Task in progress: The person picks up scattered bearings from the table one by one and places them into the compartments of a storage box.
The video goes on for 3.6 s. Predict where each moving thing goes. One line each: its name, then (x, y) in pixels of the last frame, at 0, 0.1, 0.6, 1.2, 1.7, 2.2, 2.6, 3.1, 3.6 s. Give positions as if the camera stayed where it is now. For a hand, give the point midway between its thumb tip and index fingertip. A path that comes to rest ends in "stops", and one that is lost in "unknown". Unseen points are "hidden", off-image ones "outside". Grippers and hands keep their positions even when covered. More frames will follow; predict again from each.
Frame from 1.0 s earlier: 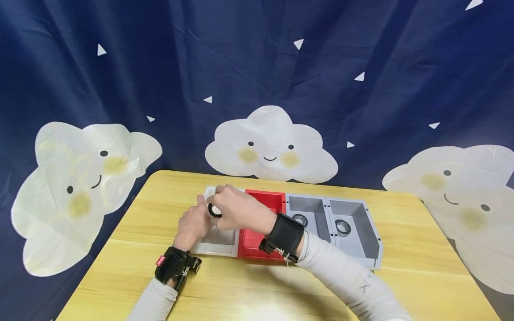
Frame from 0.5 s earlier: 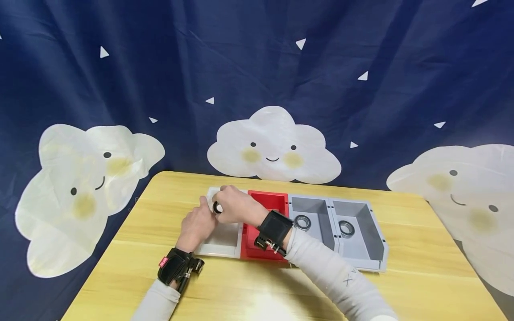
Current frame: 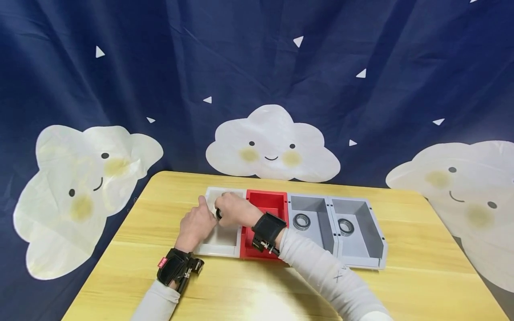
right hand: (222, 218) (223, 219) (221, 223) (222, 226) (222, 227) (224, 226) (253, 208) (330, 194) (369, 216)

